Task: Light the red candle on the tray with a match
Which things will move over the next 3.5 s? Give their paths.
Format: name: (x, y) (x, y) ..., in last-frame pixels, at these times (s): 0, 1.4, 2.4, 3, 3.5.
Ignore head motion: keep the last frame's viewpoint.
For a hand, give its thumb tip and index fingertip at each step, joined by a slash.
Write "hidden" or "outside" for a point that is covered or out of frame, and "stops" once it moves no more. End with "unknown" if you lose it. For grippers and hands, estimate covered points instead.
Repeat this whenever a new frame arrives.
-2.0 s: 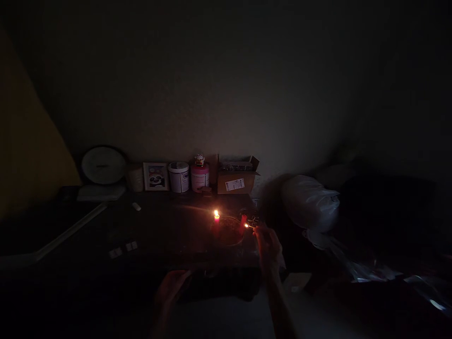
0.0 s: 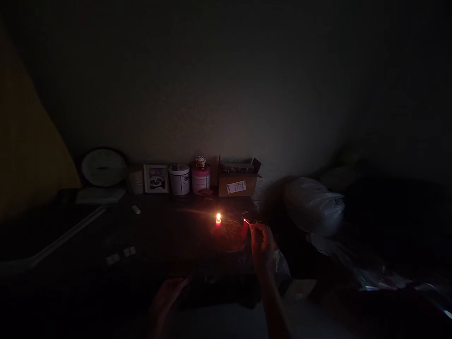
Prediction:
small matchbox: (185, 282) (185, 281) (185, 283) (188, 284) (196, 285)
wooden match: (248, 222) (250, 222) (257, 220) (262, 227) hidden
left hand: (181, 284)/(180, 284) (182, 281)/(179, 283) (180, 282)/(178, 284) (184, 284)/(181, 284) (193, 288)/(190, 283)
right hand: (254, 228)/(252, 227) (256, 227)/(254, 226) (263, 225)/(261, 224) (266, 227)/(266, 228) (262, 242)/(257, 243)

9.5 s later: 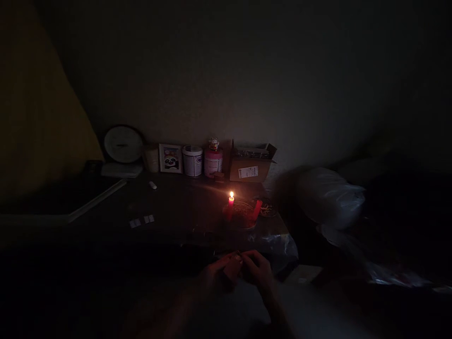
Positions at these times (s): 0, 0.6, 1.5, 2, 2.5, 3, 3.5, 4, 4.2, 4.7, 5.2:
small matchbox: (233, 268) (231, 272) (230, 267) (234, 266) (232, 263) (234, 260) (231, 255) (233, 256) (233, 256) (235, 253) (237, 249)
left hand: (232, 256)/(238, 254) (231, 260)/(238, 263) (228, 258)/(235, 255) (230, 277)/(236, 249) (235, 270)/(238, 251) (236, 266)/(239, 248) (229, 250)/(229, 247) (231, 248)/(231, 248) (234, 256)/(235, 248) (236, 249)/(235, 248) (237, 245)/(236, 245)
right hand: (242, 253)/(240, 259) (243, 262)/(239, 267) (247, 258)/(242, 259) (247, 254)/(242, 252) (243, 259)/(241, 254) (244, 259)/(240, 255) (246, 258)/(241, 249) (244, 257)/(241, 255) (247, 256)/(242, 255) (249, 257)/(244, 253) (252, 252)/(248, 250)

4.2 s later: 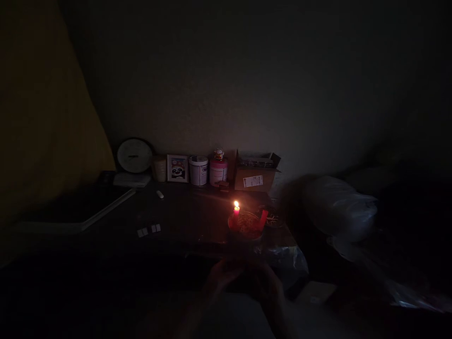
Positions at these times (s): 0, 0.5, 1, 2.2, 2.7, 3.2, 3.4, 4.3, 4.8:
small matchbox: (239, 269) (241, 265) (243, 261) (239, 257) (231, 251) (229, 244) (229, 243) (228, 246) (229, 248)
wooden match: hidden hidden hidden (269, 250) (276, 243) (280, 226) (279, 221) (273, 214) (271, 213)
left hand: (240, 268)/(241, 260) (242, 261)/(241, 261) (243, 257)/(242, 257) (238, 254)/(238, 253) (228, 246)/(230, 246) (225, 242)/(225, 242) (225, 242)/(225, 241) (228, 243)/(227, 244) (227, 246)/(226, 245)
right hand: (253, 269)/(249, 268) (255, 270)/(250, 267) (259, 265)/(254, 263) (276, 255)/(274, 254) (284, 247)/(282, 247) (288, 230)/(286, 230) (288, 225)/(285, 225) (280, 217)/(278, 217) (278, 215)/(276, 215)

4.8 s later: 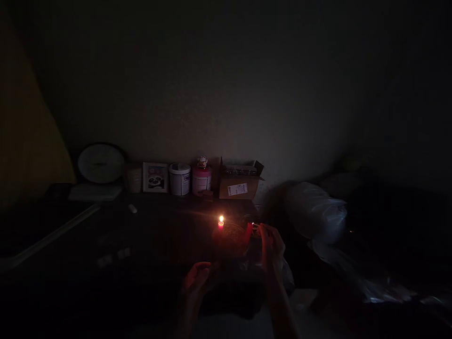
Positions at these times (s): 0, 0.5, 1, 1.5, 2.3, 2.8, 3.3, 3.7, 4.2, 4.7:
small matchbox: (212, 269) (212, 270) (212, 270) (212, 271) (213, 276) (222, 277) (224, 282) (219, 286) (215, 289) (216, 295)
wooden match: (256, 225) (255, 224) (255, 224) (256, 224) (275, 239) (262, 227) hidden hidden hidden hidden
left hand: (210, 268)/(209, 266) (211, 269)/(209, 267) (209, 268)/(209, 266) (209, 269)/(209, 267) (210, 268)/(211, 268) (218, 273)/(218, 274) (220, 278)/(220, 276) (220, 285)/(218, 279) (215, 287)/(213, 279) (218, 295)/(217, 285)
right hand: (263, 227)/(261, 227) (262, 227)/(260, 226) (261, 227)/(260, 226) (262, 227)/(260, 226) (278, 240)/(277, 241) (266, 224)/(267, 223) (252, 264)/(246, 267) (224, 290)/(221, 286) (218, 295)/(216, 287) (219, 303)/(215, 290)

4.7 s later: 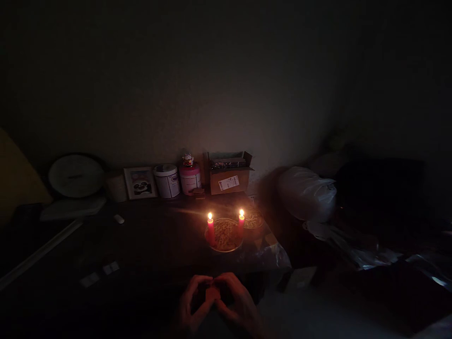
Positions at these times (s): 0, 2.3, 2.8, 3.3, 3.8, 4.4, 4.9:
small matchbox: (213, 293) hidden hidden (213, 289) (215, 288) (219, 297) (220, 302)
right hand: (217, 300)/(212, 287) (249, 235)/(239, 240) unknown

